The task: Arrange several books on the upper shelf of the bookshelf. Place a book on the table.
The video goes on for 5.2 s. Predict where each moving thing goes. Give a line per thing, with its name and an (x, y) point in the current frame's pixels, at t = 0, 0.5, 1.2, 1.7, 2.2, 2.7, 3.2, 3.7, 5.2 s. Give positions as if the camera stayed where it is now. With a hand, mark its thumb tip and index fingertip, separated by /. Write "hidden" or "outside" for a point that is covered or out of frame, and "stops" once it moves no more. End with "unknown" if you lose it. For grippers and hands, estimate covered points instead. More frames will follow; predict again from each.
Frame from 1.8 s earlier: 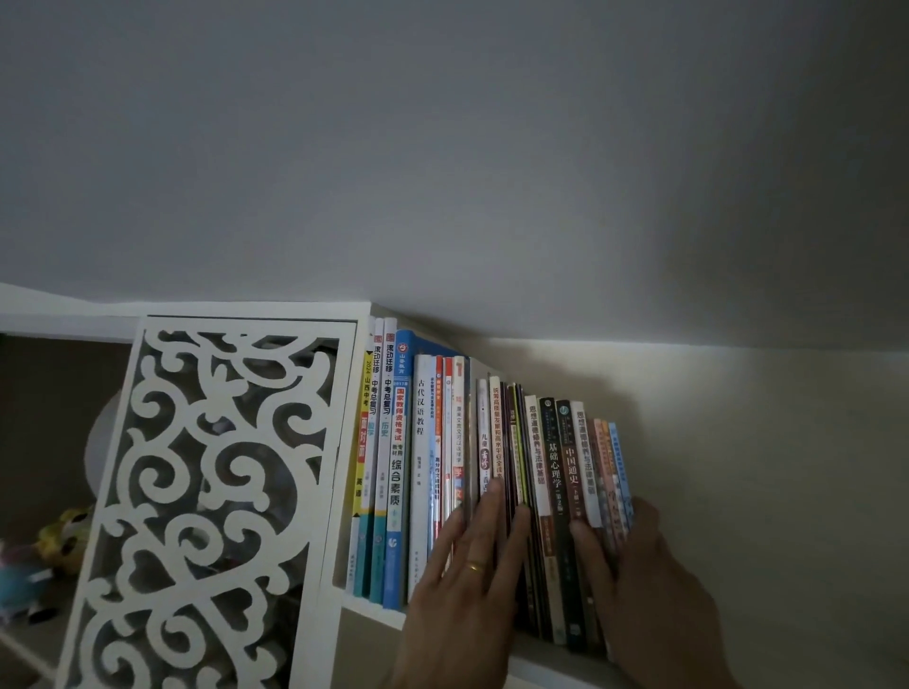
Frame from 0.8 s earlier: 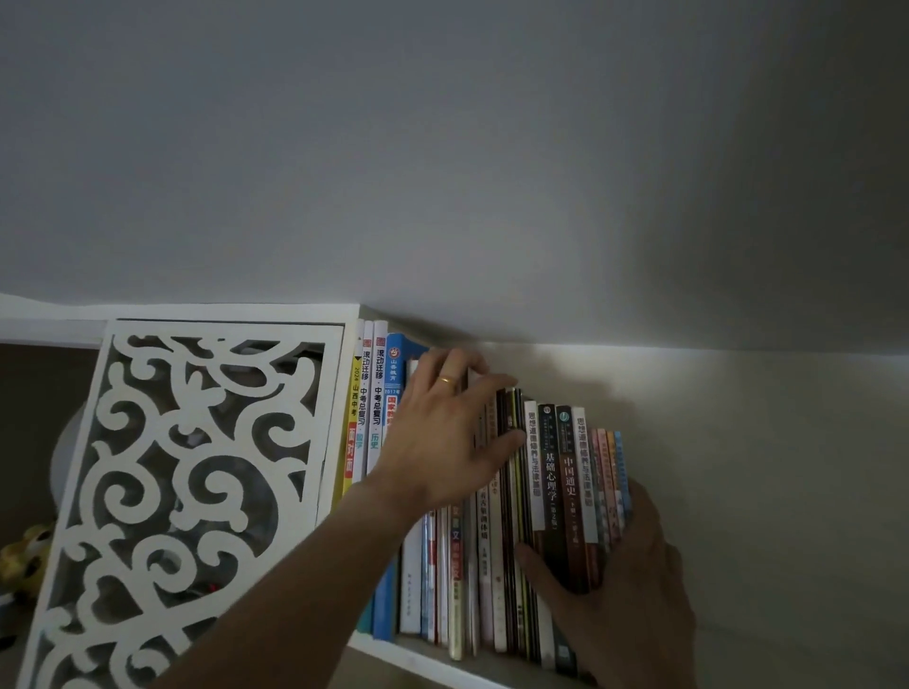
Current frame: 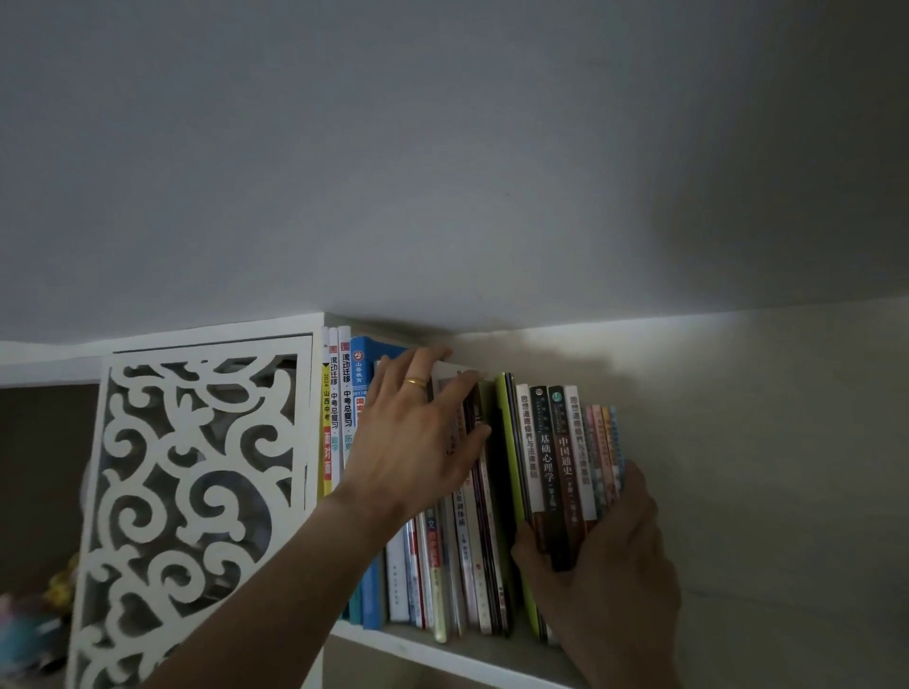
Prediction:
beige book with brown spine: (483, 504) (525, 489) (483, 465) (408, 544) (554, 433) (519, 464) (490, 448) (497, 482) hidden
bunch of books with dark, white and pastel spines: (565, 483) (572, 480) (562, 485) (577, 486) (680, 499) (665, 490) (548, 477) (550, 495) (693, 547)
left hand: (487, 423)/(470, 370) (518, 437)/(504, 378) (491, 497)/(475, 480) (387, 604)/(356, 549) (566, 474)/(543, 449) (558, 527)/(510, 455) (529, 519)/(491, 445) (512, 626)/(500, 541) outside
right hand: (517, 533)/(621, 466) (520, 533)/(618, 468) (519, 523)/(608, 474) (530, 519)/(617, 479) (622, 521)/(734, 475) (597, 517)/(720, 453) (504, 524)/(599, 451) (514, 575)/(609, 486) outside

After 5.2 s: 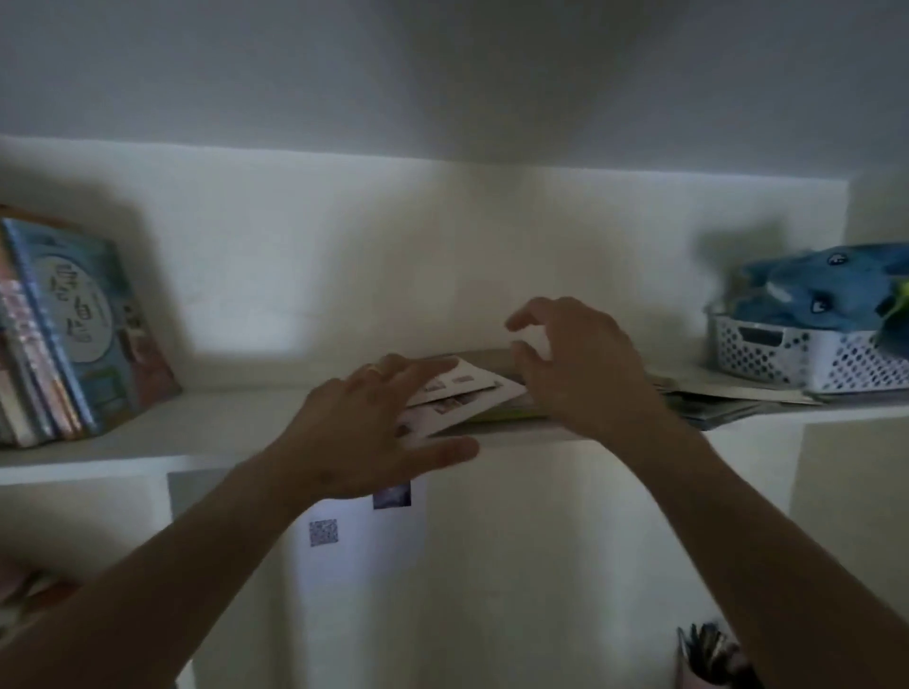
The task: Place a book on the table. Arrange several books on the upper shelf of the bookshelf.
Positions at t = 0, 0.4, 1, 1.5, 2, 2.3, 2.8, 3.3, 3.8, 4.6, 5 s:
picture book with orange beast cover: (454, 395) (490, 371) (223, 329) outside outside outside outside outside hidden hidden hidden
pale yellow book: (724, 389) (724, 389) (724, 389) (724, 389) (724, 389) (724, 389) (724, 389) (724, 389) (724, 389) (724, 389) (677, 370)
brown book: (490, 365) (490, 365) (490, 365) (490, 365) (490, 365) (490, 365) (490, 365) (490, 365) (490, 365) (528, 365) (530, 362)
white magazine with lime green spine: (504, 412) (504, 412) (504, 412) (504, 412) (504, 412) (504, 412) (504, 412) (504, 412) (504, 412) (524, 391) (559, 396)
left hand: (465, 438)/(451, 357) (386, 388)/(390, 374) (215, 402)/(214, 353) outside/(331, 623) outside outside outside outside (448, 410)/(432, 401) (522, 406)/(474, 353) (519, 392)/(511, 358)
right hand: (519, 338)/(508, 322) (518, 359)/(523, 350) (275, 360)/(297, 342) (478, 687)/(490, 684) outside outside outside outside (560, 419)/(569, 387) (594, 399)/(594, 380) (644, 420)/(652, 337)

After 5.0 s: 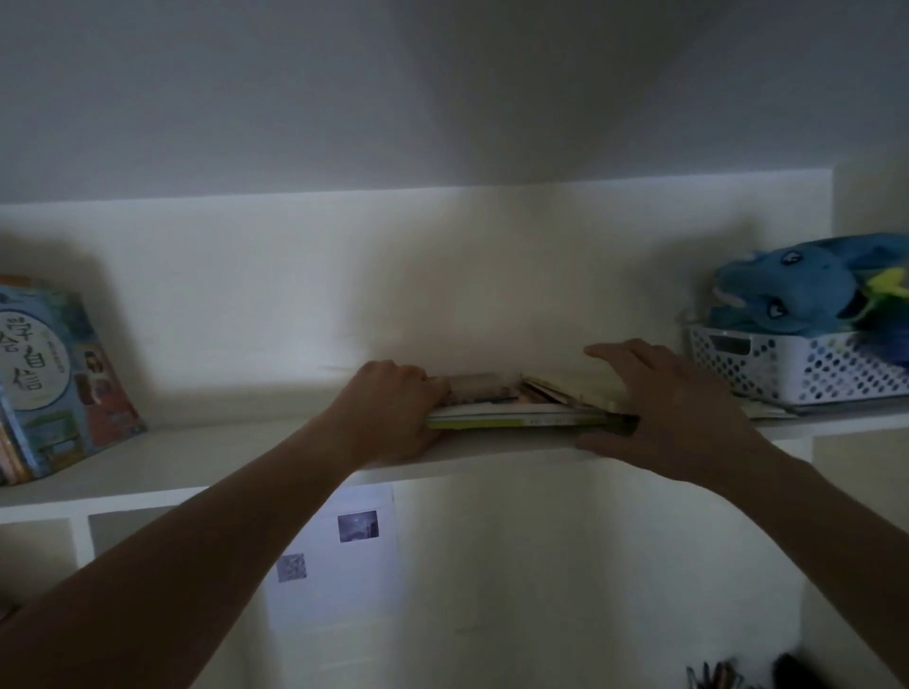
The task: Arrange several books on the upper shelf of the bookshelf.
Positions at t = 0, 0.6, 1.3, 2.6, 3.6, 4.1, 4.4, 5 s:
pale yellow book: (596, 391) (632, 326) outside hidden outside stops
white magazine with red title and painted cover: (568, 402) (568, 402) hidden (601, 391) (204, 327) (88, 355) (57, 367) (57, 367)
brown book: (469, 386) (451, 389) (371, 394) (371, 394) (371, 394) (371, 394) (371, 394) (452, 396)
white magazine with lime green spine: (518, 418) (512, 422) hidden (533, 441) (533, 441) (533, 441) (533, 441) (548, 430)
left hand: (452, 418)/(448, 383) (473, 434)/(435, 398) (26, 360)/(11, 349) (521, 430)/(501, 384) (133, 399)/(130, 384) (37, 383)/outside (347, 400)/(335, 363) (473, 441)/(460, 380)
right hand: (574, 445)/(585, 355) (649, 304)/(663, 334) (15, 478)/(55, 394) (645, 394)/(637, 385) (181, 321)/(122, 235) (78, 458)/(83, 426) (362, 386)/(369, 344) (636, 402)/(690, 412)

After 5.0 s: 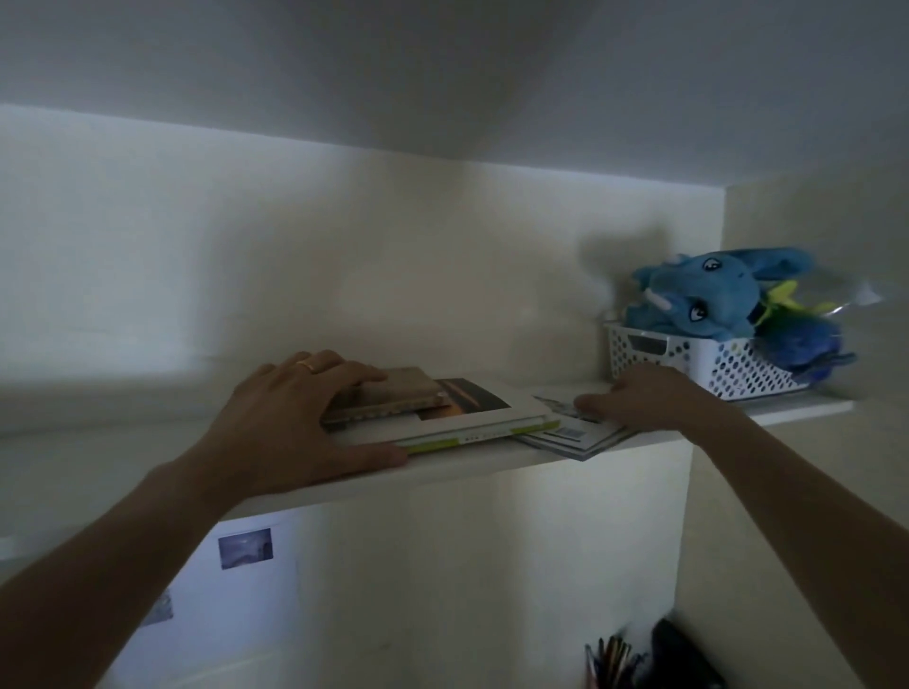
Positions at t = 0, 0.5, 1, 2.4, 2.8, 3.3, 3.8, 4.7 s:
brown book: (376, 396) (390, 375) (334, 334) outside stops
white magazine with lime green spine: (469, 426) (440, 372) (392, 310) outside stops
white book with red title and giraffe: hidden (431, 422) (395, 365) outside stops
bunch of picture books with orange sun cover: (582, 426) (528, 426) (429, 395) outside outside (18, 378) (25, 375) outside
left hand: (402, 453)/(384, 377) (411, 439)/(426, 393) (358, 379)/(372, 323) outside outside outside outside outside
right hand: (569, 401)/(618, 411) (537, 401)/(566, 393) (434, 343)/(432, 347) outside (37, 391)/(119, 371) (136, 380)/(166, 378) (146, 388)/(178, 364) (67, 411)/(117, 375)

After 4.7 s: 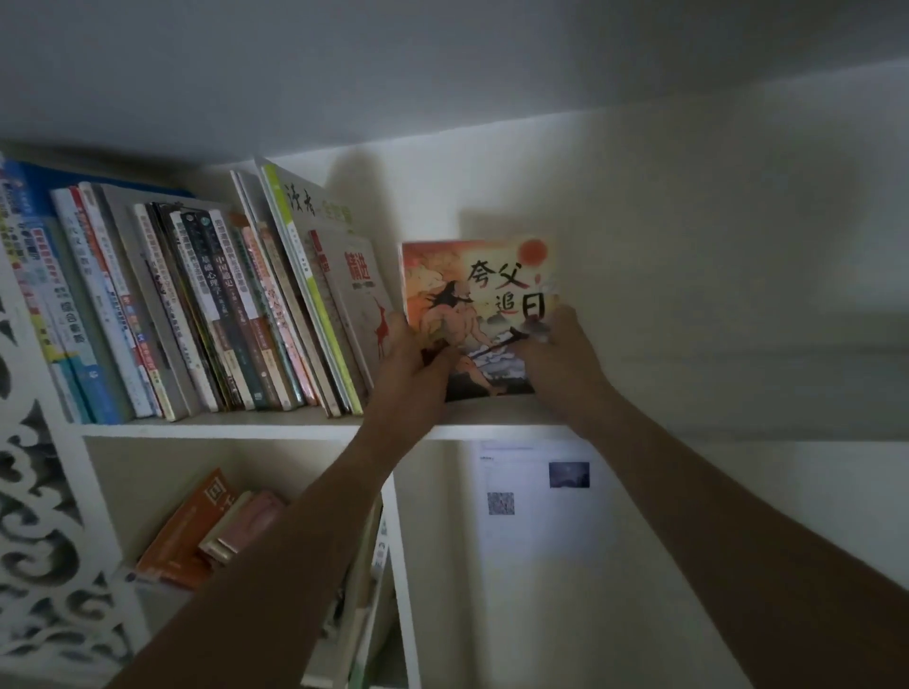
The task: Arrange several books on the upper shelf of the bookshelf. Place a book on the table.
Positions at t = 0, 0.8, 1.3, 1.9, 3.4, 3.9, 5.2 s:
white magazine with lime green spine: (315, 277) hidden hidden hidden (315, 282) (327, 279) (285, 254)
white book with red title and giraffe: (361, 313) hidden hidden hidden hidden hidden (331, 300)
bunch of picture books with orange sun cover: (479, 315) outside outside outside hidden hidden hidden
white magazine with blue mountain cover: hidden hidden hidden hidden (299, 275) (310, 271) (277, 251)
left hand: (456, 346)/(436, 310) outside outside outside (316, 343)/(273, 276) (321, 346)/(278, 278) (322, 325)/(294, 280)
right hand: (508, 346)/(525, 323) outside outside outside (317, 306)/(325, 284) (317, 315)/(336, 290) (339, 306)/(338, 316)

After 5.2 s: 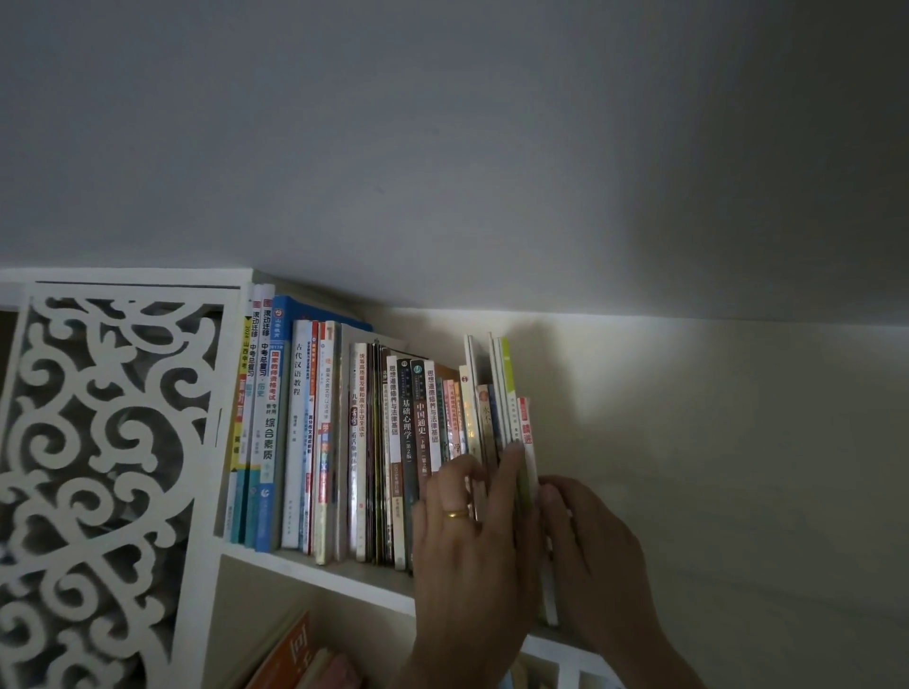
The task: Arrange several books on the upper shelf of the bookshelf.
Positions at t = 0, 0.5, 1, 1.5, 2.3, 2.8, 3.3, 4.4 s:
white magazine with red title and painted cover: (479, 419) (479, 419) (479, 419) (479, 419) (479, 419) (479, 419) (538, 451) (482, 437)
brown book: (489, 433) (489, 433) (489, 433) (489, 433) (489, 433) (516, 462) (599, 452) (533, 465)
white magazine with lime green spine: (513, 426) (529, 430) (534, 422) (568, 424) (541, 445) (543, 423) (625, 414) (552, 427)
white book with red title and giraffe: (533, 476) (545, 465) (548, 464) (587, 452) (566, 440) (560, 456) (637, 458) (572, 450)
white magazine with blue mountain cover: (500, 419) (505, 416) (525, 415) (524, 419) (368, 493) (392, 523) (442, 476) (468, 436)
left hand: (533, 507)/(511, 452) (541, 491)/(543, 443) (536, 464)/(536, 442) (553, 469)/(532, 479) (352, 534)/(321, 495) (383, 574)/(348, 506) (427, 510)/(406, 462) (512, 510)/(455, 430)
right hand: (552, 489)/(532, 492) (533, 498)/(531, 492) (534, 516)/(532, 496) (551, 500)/(566, 513) (502, 518)/(544, 435) (484, 535)/(512, 490) (559, 507)/(570, 513) (537, 551)/(606, 465)

